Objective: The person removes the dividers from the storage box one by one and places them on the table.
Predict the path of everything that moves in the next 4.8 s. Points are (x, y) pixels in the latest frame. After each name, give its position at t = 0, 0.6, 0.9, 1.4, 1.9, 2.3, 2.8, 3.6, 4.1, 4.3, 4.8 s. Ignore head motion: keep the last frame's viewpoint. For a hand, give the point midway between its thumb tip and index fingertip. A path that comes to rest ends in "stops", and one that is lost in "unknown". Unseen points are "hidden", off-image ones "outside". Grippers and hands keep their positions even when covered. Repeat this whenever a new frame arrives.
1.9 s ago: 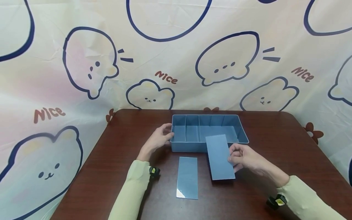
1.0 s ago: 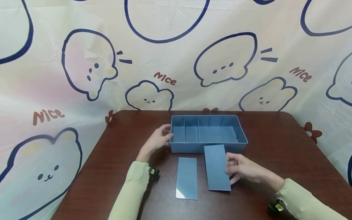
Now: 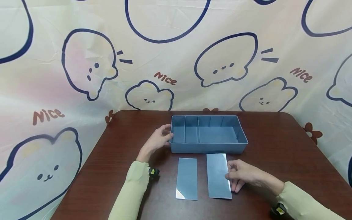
right hand: (223, 177) (224, 180) (224, 181) (224, 181) (224, 176) (224, 172) (222, 166) (216, 151) (212, 141) (209, 138) (204, 131)

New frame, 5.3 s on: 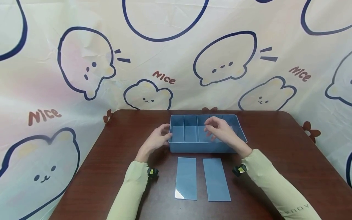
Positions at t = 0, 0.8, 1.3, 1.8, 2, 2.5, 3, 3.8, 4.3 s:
right hand: (201, 126) (196, 126) (194, 126) (193, 127) (193, 127) (193, 127) (194, 127) (194, 125) (194, 124)

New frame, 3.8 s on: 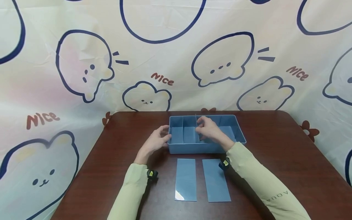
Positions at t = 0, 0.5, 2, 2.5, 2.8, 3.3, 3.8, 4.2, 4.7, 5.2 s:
blue plastic divider: (196, 128) (197, 127) (197, 123) (198, 122) (197, 121) (190, 129) (181, 128) (181, 127) (185, 123) (190, 119)
right hand: (193, 126) (193, 125) (194, 119) (193, 118) (194, 118) (195, 118) (187, 125) (186, 125) (194, 121) (202, 118)

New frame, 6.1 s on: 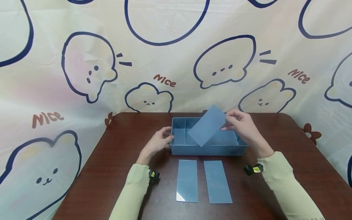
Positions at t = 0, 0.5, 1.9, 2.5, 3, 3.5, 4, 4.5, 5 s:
blue plastic divider: (208, 126) (212, 130) (226, 146) (230, 156) (236, 164) (243, 172) (245, 179) stops
right hand: (221, 118) (224, 119) (232, 129) (233, 136) (235, 143) (240, 150) (241, 157) (242, 161) (241, 161)

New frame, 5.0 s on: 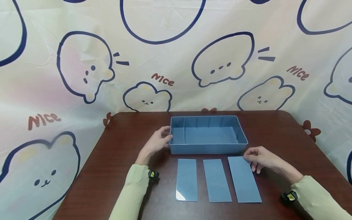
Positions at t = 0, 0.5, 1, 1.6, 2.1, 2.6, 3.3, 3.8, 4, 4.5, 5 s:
right hand: (241, 159) (240, 159) (242, 157) (249, 152) (243, 142) (228, 132) (209, 128) (200, 128) (196, 128) (190, 128) (183, 127)

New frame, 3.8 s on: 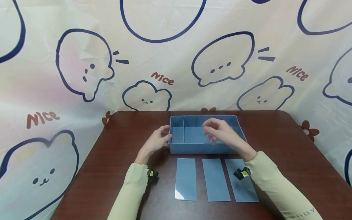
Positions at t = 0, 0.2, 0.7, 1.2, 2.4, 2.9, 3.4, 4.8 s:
right hand: (199, 128) (195, 128) (189, 127) (183, 126) (180, 127) (178, 127) (179, 127) (179, 123)

